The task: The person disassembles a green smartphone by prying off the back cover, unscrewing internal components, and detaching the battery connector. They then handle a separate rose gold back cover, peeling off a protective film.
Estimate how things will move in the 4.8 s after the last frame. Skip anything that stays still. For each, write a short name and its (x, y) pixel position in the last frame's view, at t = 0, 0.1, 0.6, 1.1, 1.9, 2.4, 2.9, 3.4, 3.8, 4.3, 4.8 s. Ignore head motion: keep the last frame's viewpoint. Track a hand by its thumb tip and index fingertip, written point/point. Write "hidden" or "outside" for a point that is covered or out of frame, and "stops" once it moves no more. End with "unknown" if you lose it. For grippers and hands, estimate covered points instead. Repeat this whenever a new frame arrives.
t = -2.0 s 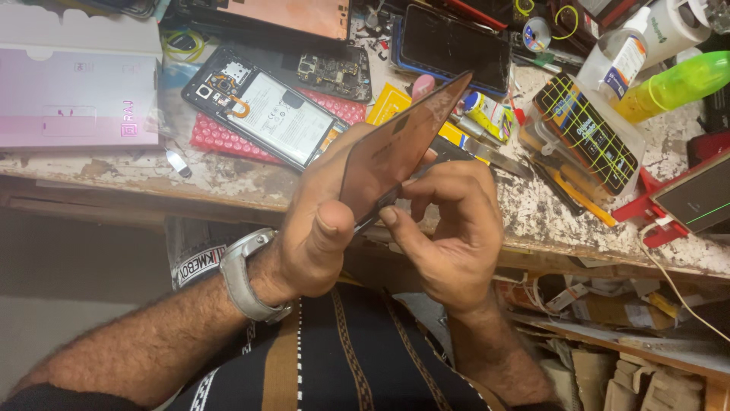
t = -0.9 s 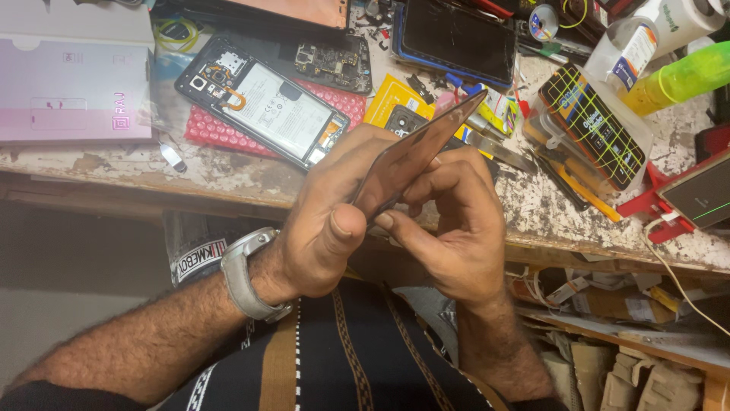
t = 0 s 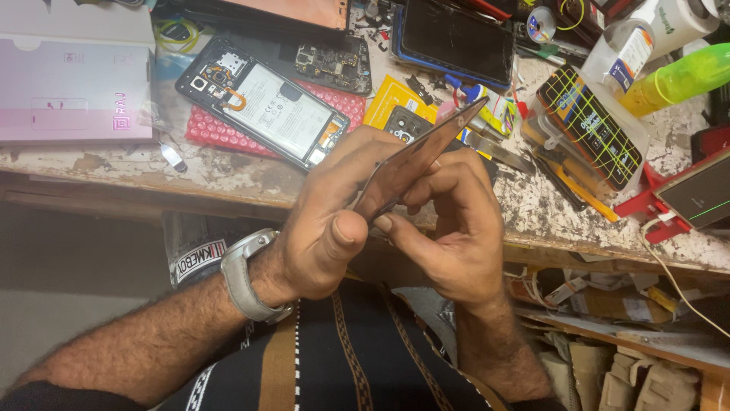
rose gold phone display panel: (415, 160) (417, 159) (416, 159) (392, 145) (395, 154) (401, 158) (402, 161) (403, 164) stops
left hand: (345, 232)/(436, 148) (343, 236)/(434, 147) (346, 231)/(436, 128) (323, 218)/(416, 102) (329, 221)/(424, 109) (332, 230)/(427, 123) (333, 232)/(432, 132) (328, 237)/(421, 141) (333, 238)/(417, 146) (340, 238)/(431, 127) (344, 240)/(428, 146)
right hand: (382, 222)/(411, 198) (384, 222)/(414, 199) (384, 221)/(415, 200) (376, 213)/(414, 175) (383, 212)/(405, 190) (383, 213)/(410, 200) (383, 216)/(411, 203) (383, 217)/(410, 210) (383, 219)/(412, 211) (374, 226)/(410, 201) (378, 223)/(415, 207)

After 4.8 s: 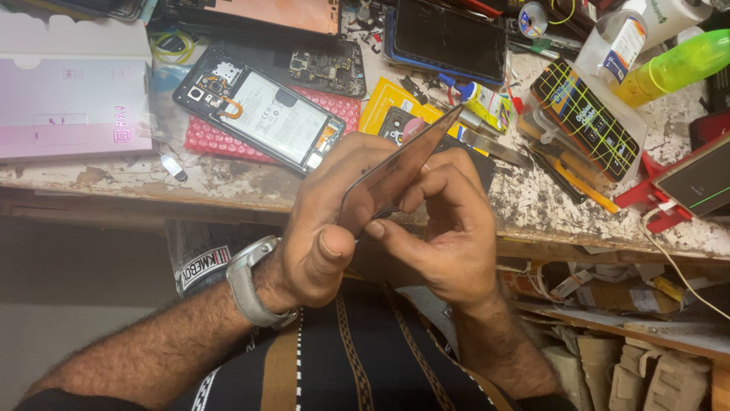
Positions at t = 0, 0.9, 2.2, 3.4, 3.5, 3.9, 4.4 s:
rose gold phone display panel: (396, 171) (391, 177) (389, 180) (369, 167) (365, 167) (373, 164) (375, 167)
left hand: (332, 246)/(417, 150) (325, 252)/(414, 139) (320, 253)/(403, 161) (303, 242)/(402, 134) (300, 240)/(411, 119) (300, 234)/(411, 105) (297, 242)/(410, 128)
right hand: (374, 228)/(408, 210) (378, 228)/(406, 217) (382, 228)/(407, 221) (377, 223)/(404, 194) (369, 220)/(400, 189) (378, 215)/(394, 201) (385, 217)/(395, 209)

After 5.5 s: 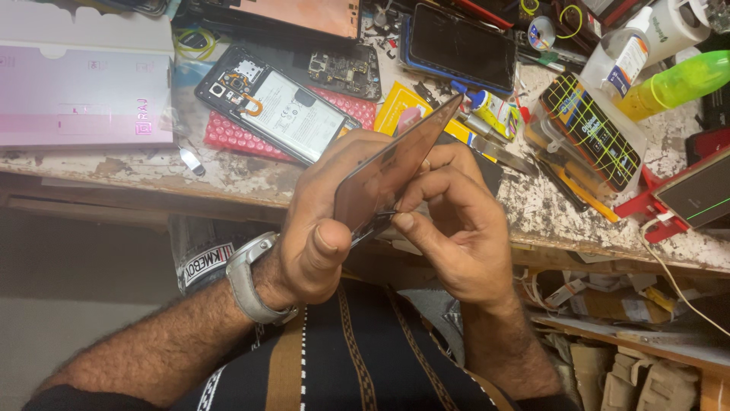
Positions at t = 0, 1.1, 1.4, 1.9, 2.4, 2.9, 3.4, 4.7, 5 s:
rose gold phone display panel: (395, 168) (285, 104) (256, 102) (255, 126) (295, 134) (323, 138) (344, 104) (356, 111) (359, 109)
long black protective film strip: (382, 216) (422, 218) (505, 184) (524, 180) (520, 191) (527, 195) stops
small black tabbed film piece: hidden (337, 188) (315, 188) (301, 184) (325, 187) (352, 189) (391, 182) (381, 198) (378, 196)
left hand: (330, 239)/(425, 127) (183, 94)/(335, 91) (154, 93)/(309, 94) (202, 127)/(290, 120) (264, 129)/(322, 120) (286, 140)/(347, 127) (247, 91)/(392, 104) (274, 105)/(396, 96) (279, 113)/(403, 103)
right hand: (395, 219)/(405, 214) (441, 220)/(454, 217) (537, 190)/(567, 195) (525, 191)/(542, 196) (498, 218)/(506, 214) (522, 217)/(527, 214) (443, 225)/(459, 204) (392, 200)/(400, 182) (385, 207)/(399, 197)

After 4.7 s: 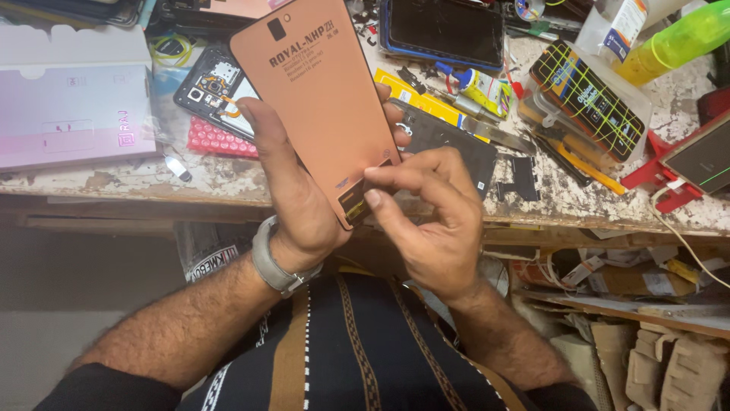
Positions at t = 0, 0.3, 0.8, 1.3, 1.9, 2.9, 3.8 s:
rose gold phone display panel: (319, 108) (322, 106) (324, 104) (318, 102) (317, 113) (444, 213) (489, 194)
opened phone chassis with battery: (222, 94) (222, 94) (222, 94) (222, 94) (222, 94) (222, 94) (278, 111)
left hand: (232, 111)/(361, 89) (237, 118)/(371, 96) (240, 108)/(364, 93) (239, 104)/(358, 93) (221, 88)/(366, 90) (448, 244)/(487, 213) (275, 159)/(299, 72)
right hand: (371, 195)/(375, 176) (363, 203)/(372, 192) (355, 204)/(353, 181) (364, 206)/(365, 191) (467, 165)/(473, 155) (510, 262)/(423, 218) (532, 260)/(430, 176)

